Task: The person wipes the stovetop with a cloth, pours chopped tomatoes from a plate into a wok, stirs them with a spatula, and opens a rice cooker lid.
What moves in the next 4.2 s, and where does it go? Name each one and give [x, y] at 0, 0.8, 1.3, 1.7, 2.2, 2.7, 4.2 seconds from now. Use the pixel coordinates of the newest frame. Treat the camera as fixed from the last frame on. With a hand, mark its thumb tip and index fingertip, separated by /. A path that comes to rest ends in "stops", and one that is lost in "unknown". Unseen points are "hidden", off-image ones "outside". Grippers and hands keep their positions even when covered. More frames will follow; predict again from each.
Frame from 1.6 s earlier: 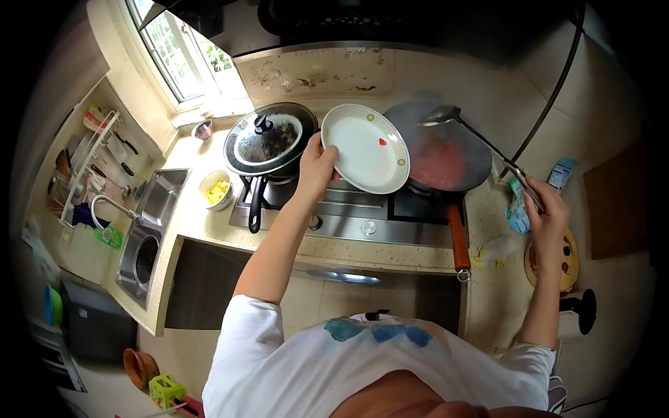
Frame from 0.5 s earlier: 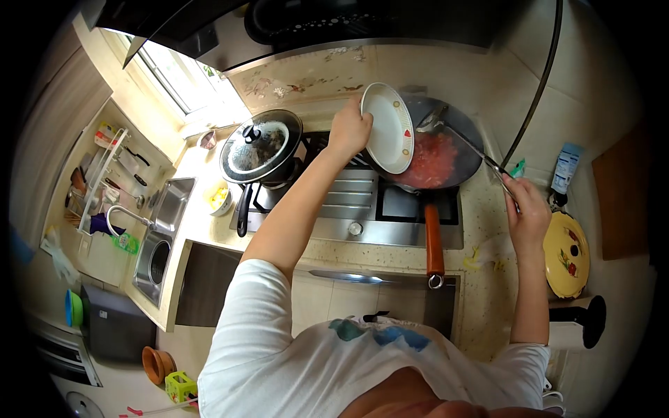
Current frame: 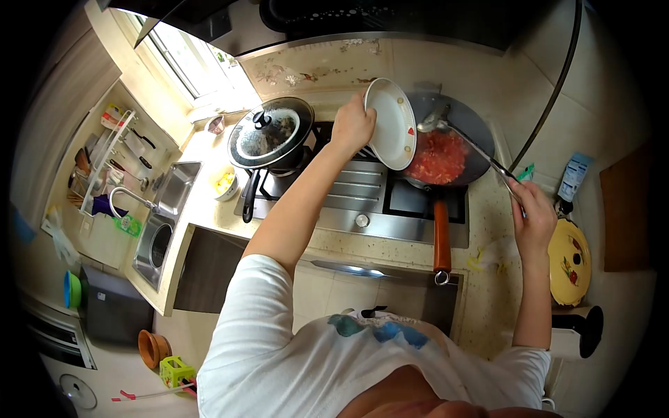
white plate with patterned rim: [391, 123] [340, 117] [171, 197] [182, 203] [195, 195] stops
metal spatula: [475, 146] [453, 160] [442, 141] [405, 143] [430, 130] [446, 134] [404, 138]
chopped tomatoes: [438, 157] [422, 157] [389, 148] [389, 148] [390, 133] [410, 137] [390, 143]
left hand: [368, 108]/[364, 94] [301, 133]/[302, 122] [163, 222]/[161, 215] [179, 218]/[177, 216] [192, 211]/[190, 209] [190, 224]/[192, 227] [229, 286]/[226, 286]
right hand: [518, 197]/[515, 182] [491, 181]/[492, 172] [467, 150]/[470, 143] [454, 151]/[454, 141] [467, 124]/[476, 128] [465, 141]/[480, 146] [443, 154]/[443, 144]

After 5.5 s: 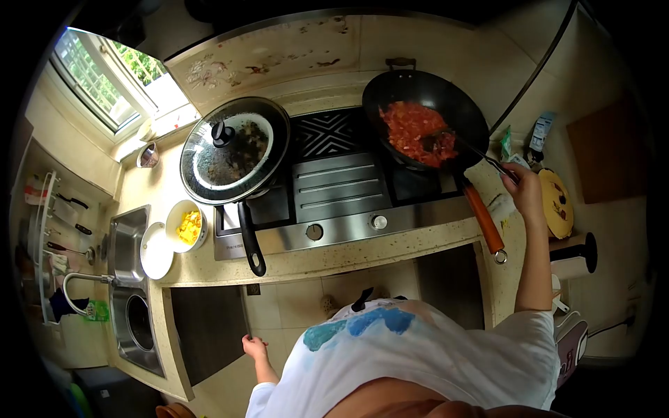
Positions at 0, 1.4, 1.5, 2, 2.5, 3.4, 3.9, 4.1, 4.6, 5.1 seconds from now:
metal spatula: [473, 149] [474, 167] [474, 167] [474, 167] [474, 167] [473, 146] [497, 157] [475, 146] [488, 157] [478, 158]
black wok with wooden handle: [425, 120] [425, 120] [425, 120] [425, 120] [416, 137] [436, 125] [428, 122] [426, 120] stops
chopped tomatoes: [418, 133] [417, 134] [417, 134] [417, 134] [407, 145] [424, 134] [430, 135] [423, 132] [417, 133] [417, 131]
left hand: [254, 338]/[248, 334] [291, 341]/[284, 338] [288, 342]/[281, 339] [298, 383]/[293, 381] [289, 350]/[287, 345] [451, 217]/[434, 194] [424, 214]/[410, 187] [420, 214]/[410, 188] [409, 207]/[409, 198] [407, 209]/[407, 200]
right hand: [506, 176]/[506, 166] [482, 221]/[480, 226] [447, 244]/[446, 245] [442, 226]/[436, 230] [465, 229]/[444, 221] [504, 167]/[502, 159] [540, 182]/[538, 170] [509, 165]/[510, 158] [523, 183]/[523, 170] [513, 181]/[512, 171]

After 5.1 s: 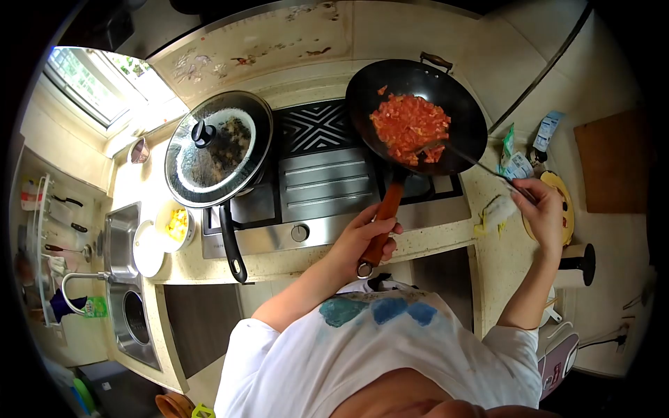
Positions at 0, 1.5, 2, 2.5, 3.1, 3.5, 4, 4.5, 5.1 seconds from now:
metal spatula: [476, 163] [441, 111] [456, 113] [485, 138] [468, 166] [474, 168] stops
white and yellow cloth: [495, 213] [495, 213] [495, 213] [495, 213] [495, 213] [495, 210] [478, 199] [488, 239] [493, 253]
right hand: [512, 192]/[513, 181] [472, 135]/[473, 123] [479, 138]/[481, 126] [513, 163]/[514, 151] [506, 207]/[503, 201] [492, 217]/[497, 205] [480, 208]/[483, 197] [490, 248]/[498, 235] [487, 272]/[503, 261]

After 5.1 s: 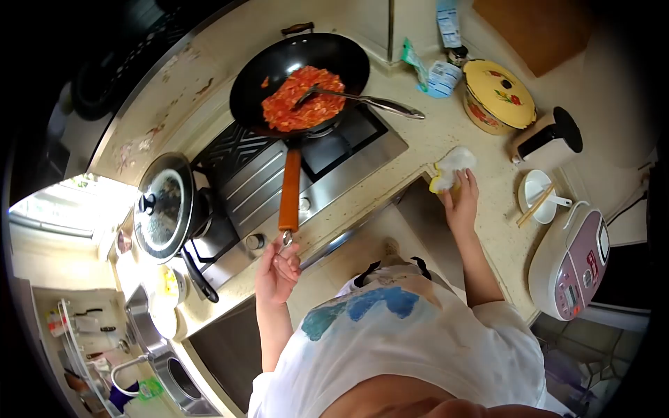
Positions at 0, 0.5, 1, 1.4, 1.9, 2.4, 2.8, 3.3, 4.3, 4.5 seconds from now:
left hand: [266, 246]/[283, 236] [289, 254]/[309, 247] [359, 265]/[376, 263] [460, 300]/[467, 298] [489, 316]/[488, 309] [473, 328]/[473, 320] [461, 330]/[462, 321] [462, 318]/[465, 310] [296, 249]/[305, 241] [315, 250]/[324, 244]
right hand: [448, 191]/[458, 171] [426, 249]/[430, 234] [481, 290]/[490, 279] [587, 308]/[585, 305] [576, 260]/[571, 262] [568, 259]/[566, 263] [571, 273]/[567, 271] [475, 327]/[477, 331] [376, 137]/[374, 119] [418, 171]/[419, 153]

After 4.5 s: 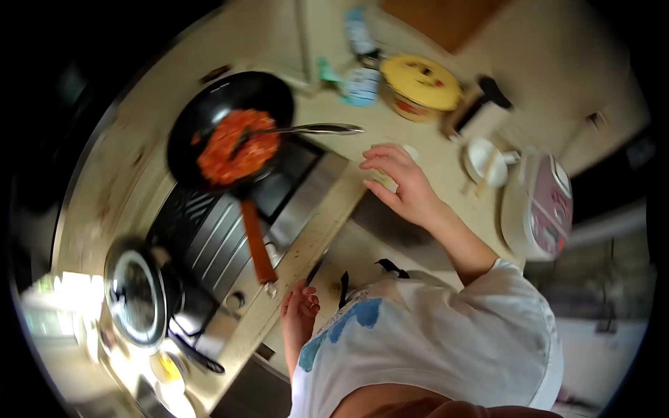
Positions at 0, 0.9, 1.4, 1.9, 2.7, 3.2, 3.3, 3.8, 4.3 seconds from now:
metal spatula: [293, 130] [293, 130] [293, 130] [293, 130] [293, 130] [293, 130] [293, 130] [269, 132] [269, 109]
purple and white rice cooker lid: [553, 199] [553, 196] [571, 173] [567, 174] [576, 142] stops
left hand: [297, 291]/[303, 283] [513, 241]/[512, 235] [544, 243]/[543, 234] [544, 240]/[542, 232] [520, 248]/[517, 240] [432, 279]/[428, 271] [402, 283]/[399, 274] [264, 277]/[271, 267] [245, 268]/[252, 253]
right hand: [373, 185]/[369, 167] [561, 237]/[567, 220] [597, 215]/[602, 201] [600, 211]/[600, 199] [613, 194]/[612, 184] [596, 173]/[593, 165] [580, 166]/[578, 163] [316, 143]/[309, 126] [298, 99]/[287, 90]

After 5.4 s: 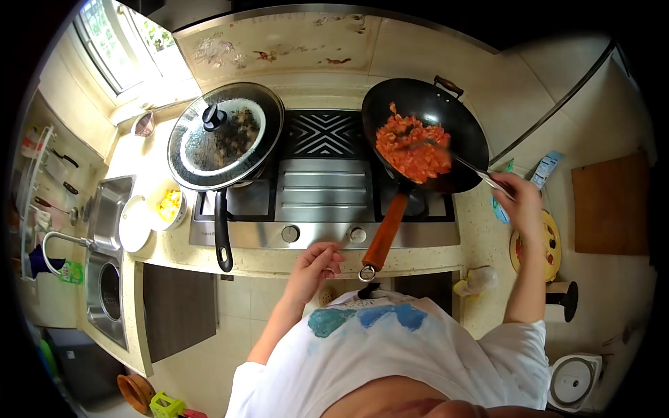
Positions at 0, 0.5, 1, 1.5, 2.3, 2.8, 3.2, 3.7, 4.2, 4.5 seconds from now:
metal spatula: [463, 162] [447, 133] [456, 177] [437, 158] [485, 168] [486, 154] [476, 157] [480, 171] [441, 184] [420, 196]
black wok with wooden handle: [424, 135] [424, 135] [424, 135] [424, 135] [427, 136] [430, 136] [431, 135] [427, 137] [407, 143] [407, 143]
chopped tomatoes: [413, 147] [413, 139] [413, 154] [411, 147] [422, 149] [423, 147] [422, 147] [418, 148] [397, 155] [397, 155]
left hand: [328, 249]/[337, 246] [313, 256]/[322, 252] [302, 259]/[311, 255] [314, 259]/[322, 255] [386, 225]/[401, 231] [387, 225]/[399, 229] [388, 226]/[401, 229] [369, 233]/[387, 237] [299, 265]/[315, 262] [284, 278]/[298, 273]
right hand: [499, 192]/[498, 177] [469, 161]/[473, 151] [494, 213]/[494, 200] [479, 174]/[484, 158] [527, 153]/[518, 165] [523, 140]/[517, 146] [515, 145]/[506, 150] [521, 166]/[513, 172] [459, 199]/[455, 199] [430, 245]/[434, 228]

